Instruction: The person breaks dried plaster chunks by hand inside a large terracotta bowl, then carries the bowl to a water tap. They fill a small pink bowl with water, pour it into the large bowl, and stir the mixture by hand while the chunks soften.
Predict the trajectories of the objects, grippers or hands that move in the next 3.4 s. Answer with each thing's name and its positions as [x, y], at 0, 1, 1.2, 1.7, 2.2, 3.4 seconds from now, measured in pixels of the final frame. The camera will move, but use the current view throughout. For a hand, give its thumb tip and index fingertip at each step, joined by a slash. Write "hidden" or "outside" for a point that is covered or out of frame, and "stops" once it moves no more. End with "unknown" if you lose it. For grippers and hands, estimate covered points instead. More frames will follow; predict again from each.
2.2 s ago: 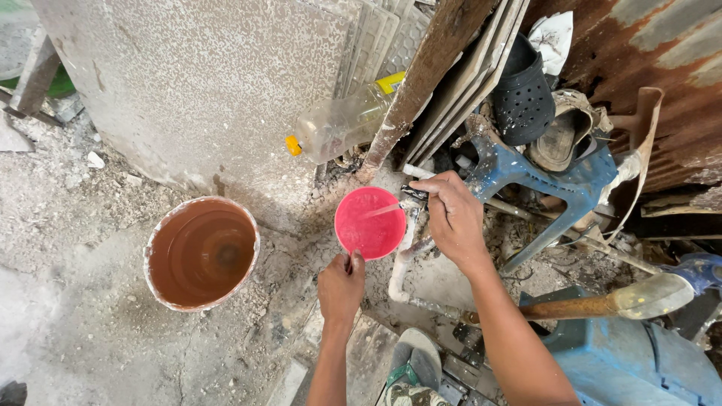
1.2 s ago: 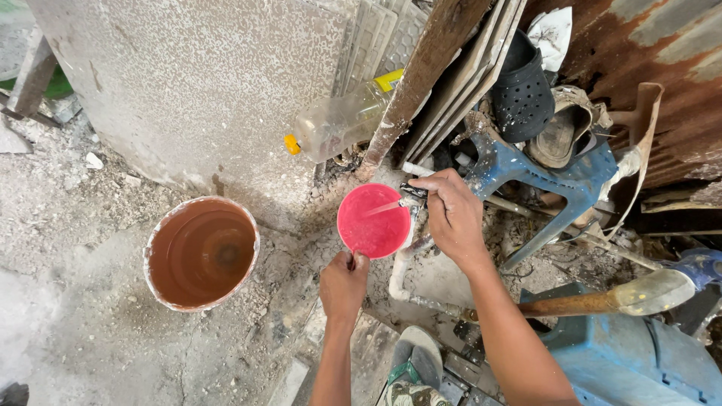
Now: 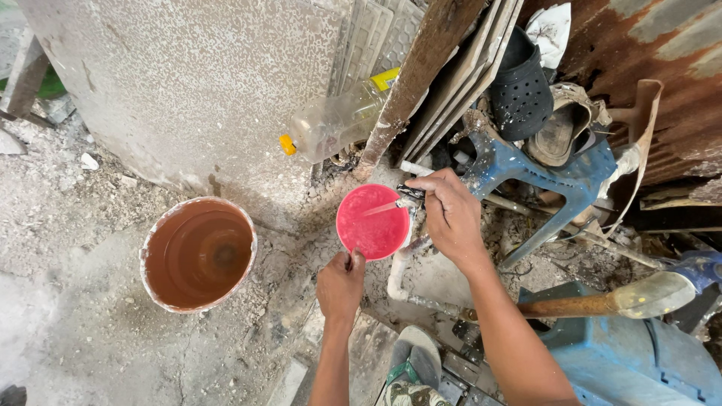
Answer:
small pink plastic bowl: [372, 221] [374, 222] [374, 222] [369, 221] [295, 237] [130, 327]
large terracotta bowl: [199, 254] [199, 254] [199, 254] [199, 254] [199, 254] [262, 242]
metal water tap handle: [411, 192] [414, 205] [415, 208] [427, 223] [412, 207] [412, 207]
left hand: [358, 251]/[353, 274] [360, 251]/[352, 274] [360, 251]/[352, 274] [354, 251]/[347, 274] [282, 274]/[285, 295] [138, 366]/[163, 379]
right hand: [433, 191]/[413, 182] [436, 199]/[413, 198] [439, 202]/[415, 202] [444, 216]/[430, 223] [386, 260]/[389, 256] [310, 262]/[302, 262]

